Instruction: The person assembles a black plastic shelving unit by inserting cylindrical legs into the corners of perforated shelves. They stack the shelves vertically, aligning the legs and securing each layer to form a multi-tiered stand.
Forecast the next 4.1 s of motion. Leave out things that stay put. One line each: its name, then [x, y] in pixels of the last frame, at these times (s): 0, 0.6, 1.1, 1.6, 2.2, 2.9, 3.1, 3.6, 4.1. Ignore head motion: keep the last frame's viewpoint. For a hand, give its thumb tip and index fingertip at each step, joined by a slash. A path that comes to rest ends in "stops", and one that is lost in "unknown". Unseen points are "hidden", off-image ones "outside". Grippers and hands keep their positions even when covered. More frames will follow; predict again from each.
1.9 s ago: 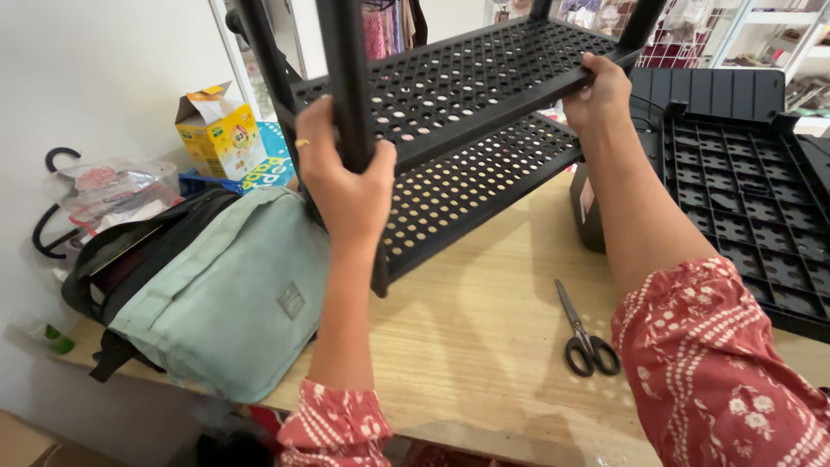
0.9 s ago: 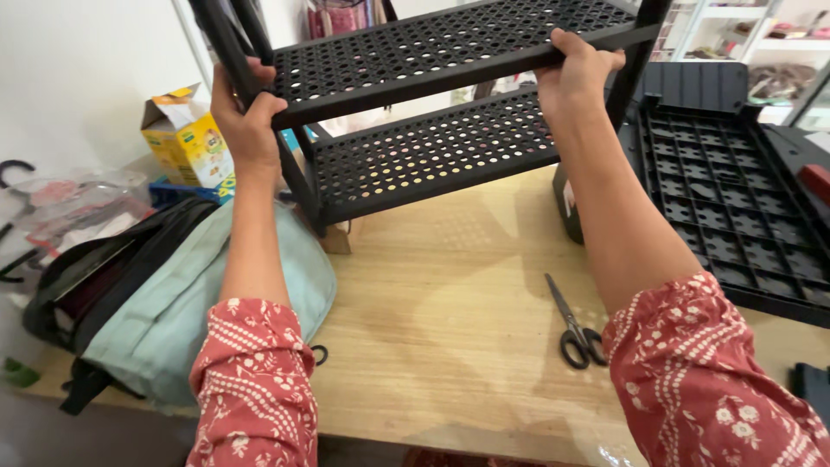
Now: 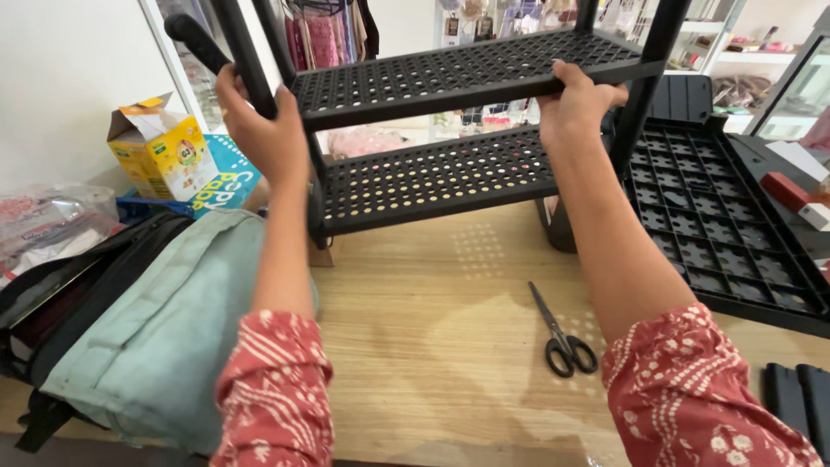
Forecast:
black plastic shelving unit: [447, 106] [442, 115] [430, 111] [433, 102] [441, 72] [477, 122] [484, 131] [487, 164] [478, 186]
left hand: [280, 93]/[237, 66] [452, 91]/[414, 106] [448, 95]/[401, 99] [455, 87]/[406, 87] [400, 35]/[390, 35] [390, 69]/[398, 77] [405, 74]/[402, 90] [406, 129]/[437, 124] [382, 145]/[400, 154]
right hand: [558, 68]/[614, 64] [555, 73]/[611, 67] [652, 31]/[659, 57] [638, 47]/[664, 31] outside/[686, 1] [513, 124]/[551, 86] [468, 157]/[519, 108] [420, 219]/[466, 179] [380, 251]/[418, 213]

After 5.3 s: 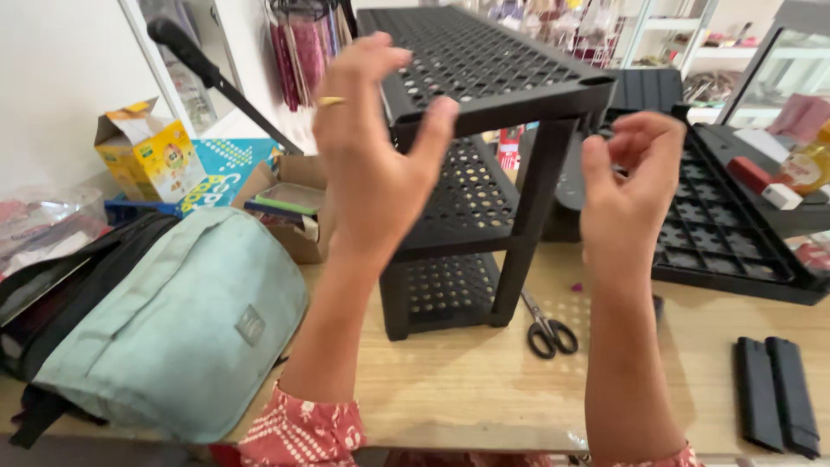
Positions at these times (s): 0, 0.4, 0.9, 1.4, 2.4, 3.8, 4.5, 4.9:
black plastic shelving unit: [467, 182] [470, 170] [469, 173] [467, 174] [454, 164] [459, 165] [452, 170] [452, 171]
left hand: [437, 105]/[397, 67] [517, 109]/[546, 67] [509, 86]/[532, 56] [501, 84]/[530, 59] [550, 212]/[523, 185] [427, 134]/[339, 90] [391, 121]/[351, 98] [360, 108]/[366, 77]
right hand: [584, 144]/[608, 132] [597, 104]/[608, 62] [581, 92]/[605, 34] [528, 128]/[607, 41] [516, 139]/[588, 54] [573, 94]/[594, 53] [552, 102]/[574, 61] [566, 99]/[567, 66]

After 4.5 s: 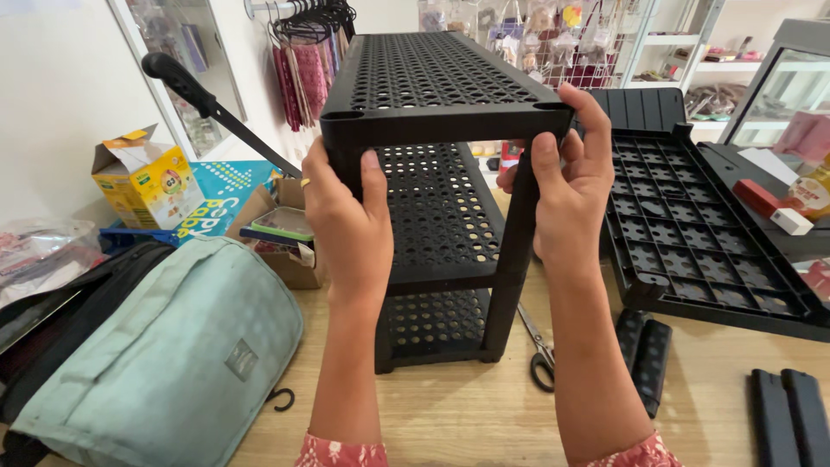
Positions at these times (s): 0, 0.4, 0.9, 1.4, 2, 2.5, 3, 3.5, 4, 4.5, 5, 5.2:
black plastic shelving unit: [434, 208] [438, 209] [437, 212] [443, 219] [442, 211] [442, 216] [441, 218] [448, 216] [440, 210] [437, 206] [414, 222] [414, 222]
left hand: [370, 156]/[329, 132] [338, 143]/[343, 111] [387, 190]/[335, 123] [404, 197]/[344, 150] [388, 180]/[329, 134] [374, 202]/[353, 151] [375, 197]/[356, 153] [389, 214]/[331, 167] [372, 241]/[373, 243] [363, 248]/[348, 226] [685, 320]/[682, 297] [799, 378]/[798, 352]
right hand: [541, 134]/[563, 91] [555, 131]/[556, 97] [612, 163]/[553, 111] [597, 158]/[551, 150] [482, 181]/[557, 121] [514, 173]/[521, 137] [510, 174]/[522, 144] [500, 202]/[522, 192] [529, 218]/[512, 226] [528, 222]/[514, 220] [715, 281]/[736, 254] outside

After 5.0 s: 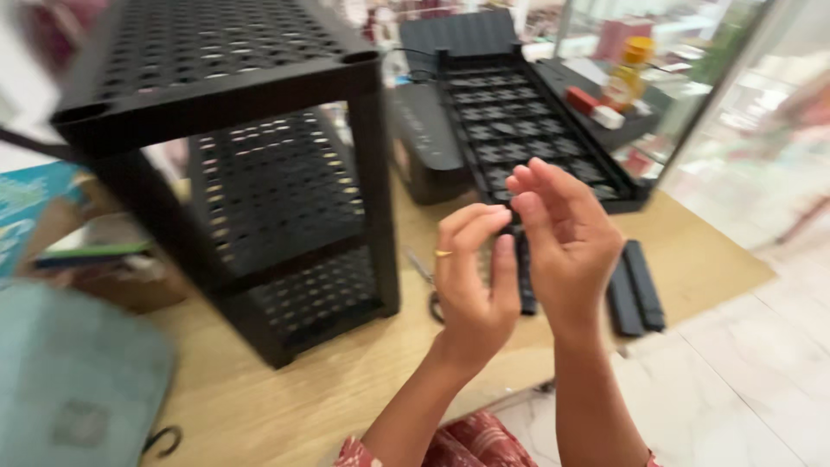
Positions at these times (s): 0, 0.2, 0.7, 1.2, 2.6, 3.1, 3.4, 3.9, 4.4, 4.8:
black plastic leg tube: [643, 285] [641, 283] [637, 280] [633, 286] outside outside outside outside outside outside
left hand: [507, 238]/[498, 218] [603, 258]/[598, 238] [637, 295]/[622, 257] [630, 298]/[615, 261] outside outside outside [286, 0]/outside outside outside
right hand: [526, 196]/[537, 166] [632, 219]/[644, 197] [646, 289]/[653, 277] [632, 294]/[656, 279] outside outside outside outside [309, 19]/outside [318, 18]/outside

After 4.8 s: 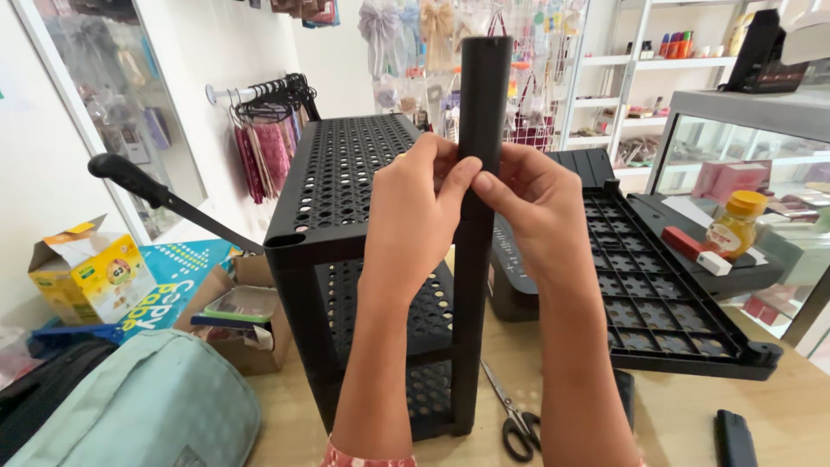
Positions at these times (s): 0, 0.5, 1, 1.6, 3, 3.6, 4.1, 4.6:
black plastic leg tube: [735, 442] [735, 442] [735, 442] [729, 464] [517, 36] [225, 45] [239, 107] [243, 129]
left hand: [476, 158]/[459, 157] [471, 171]/[458, 151] [798, 333]/[804, 316] [717, 446]/[706, 425] [440, 114]/[429, 25] [223, 127]/[219, 90] [239, 165]/[241, 141] [245, 186]/[247, 166]
right hand: [480, 177]/[481, 145] [487, 185]/[491, 155] [780, 322]/[773, 286] [722, 456]/[746, 458] [458, 109]/[454, 64] [228, 112]/[233, 93] [246, 151]/[249, 140] [251, 173]/[263, 171]

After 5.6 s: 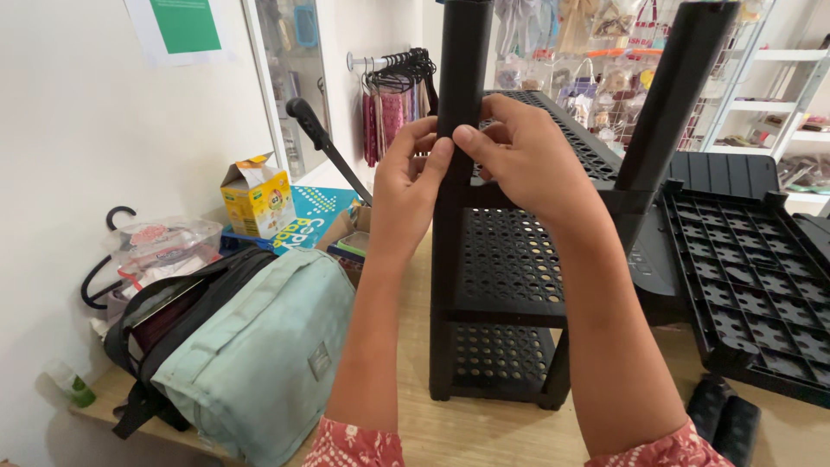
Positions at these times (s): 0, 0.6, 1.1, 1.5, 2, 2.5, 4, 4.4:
black plastic leg tube: [463, 93] [461, 82] [450, 76] [465, 85] [469, 104] [457, 107] [474, 127] hidden
left hand: [446, 146]/[445, 126] [448, 132]/[441, 104] [442, 117]/[449, 99] [457, 141]/[449, 106] [459, 143]/[449, 131] [459, 166]/[445, 152] outside outside
right hand: [459, 133]/[459, 127] [459, 110]/[461, 103] [468, 92]/[466, 74] [464, 121]/[469, 82] [467, 123]/[464, 90] [462, 142]/[460, 107] outside outside

